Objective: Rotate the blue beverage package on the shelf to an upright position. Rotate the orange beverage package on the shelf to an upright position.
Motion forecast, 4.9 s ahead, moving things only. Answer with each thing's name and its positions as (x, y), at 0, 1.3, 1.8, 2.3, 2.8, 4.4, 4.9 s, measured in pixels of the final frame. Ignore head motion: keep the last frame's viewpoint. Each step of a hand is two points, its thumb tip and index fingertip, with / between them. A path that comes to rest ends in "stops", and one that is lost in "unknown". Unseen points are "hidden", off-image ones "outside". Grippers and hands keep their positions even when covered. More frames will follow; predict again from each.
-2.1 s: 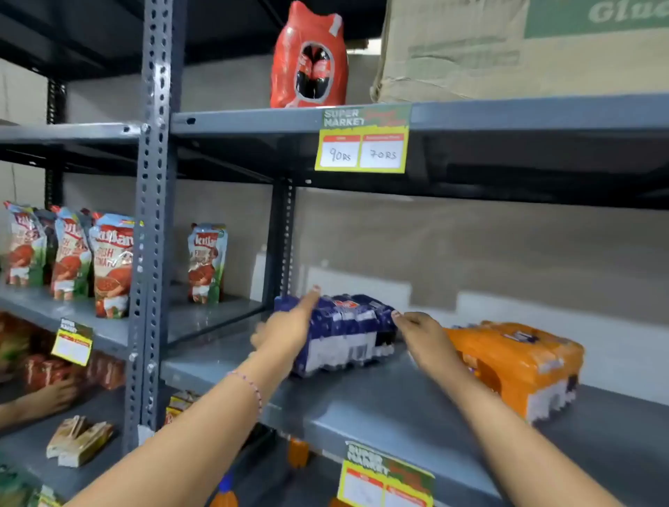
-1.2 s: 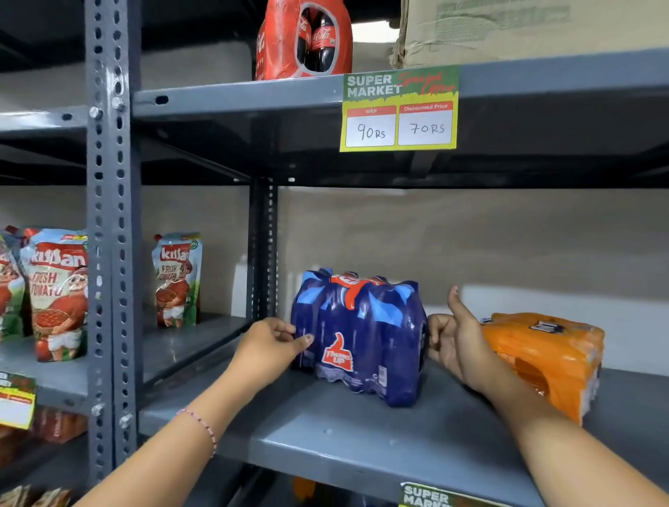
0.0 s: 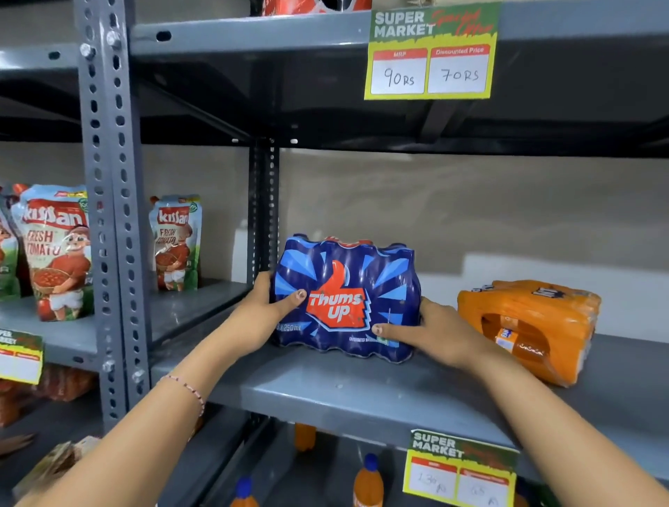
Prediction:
blue Thums Up bottle pack: (346, 298) (414, 316) stops
orange Fanta bottle pack: (531, 328) (519, 328) (613, 331) (568, 317) (574, 326) (564, 352) (579, 354)
left hand: (304, 288)/(286, 272) (431, 330)/(398, 281) outside/(617, 331) (521, 333)/(528, 337) (620, 335)/(526, 304) (565, 366)/(506, 352) unknown
right hand: (375, 327)/(389, 298) (538, 279)/(553, 299) (652, 301)/(629, 324) outside/(646, 329) outside outside outside

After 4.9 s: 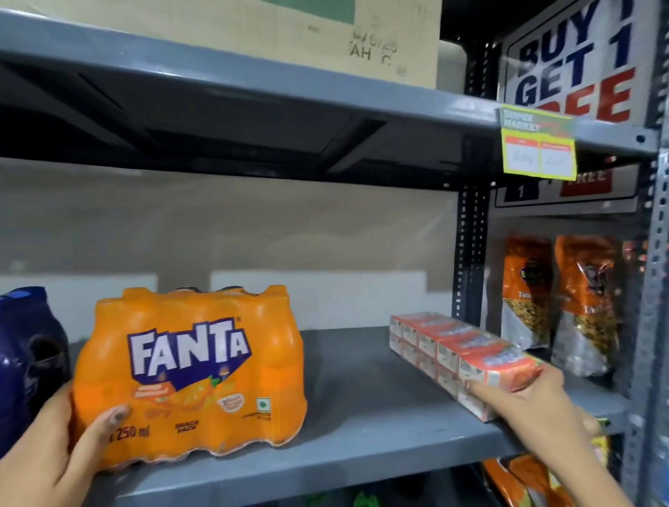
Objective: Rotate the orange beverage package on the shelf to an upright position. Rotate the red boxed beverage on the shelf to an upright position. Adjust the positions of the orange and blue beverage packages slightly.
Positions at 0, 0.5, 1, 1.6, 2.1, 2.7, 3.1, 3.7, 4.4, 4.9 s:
orange Fanta bottle pack: (207, 371) (196, 374) (196, 374) (196, 374) (196, 374) (196, 374) (196, 374) (203, 373) (305, 361) (347, 354)
red Maaza juice box pack: (463, 361) (426, 364) (428, 360) (400, 335) (423, 363) (467, 371) (491, 367) (467, 373) stops
right hand: (466, 385)/(523, 375) (439, 393)/(443, 334) (495, 385)/(455, 350) (430, 301)/(418, 315) (470, 319)/(447, 325) (521, 325)/(491, 331) (568, 331)/(537, 345) (360, 419)/(357, 382) (365, 403)/(383, 362) unknown

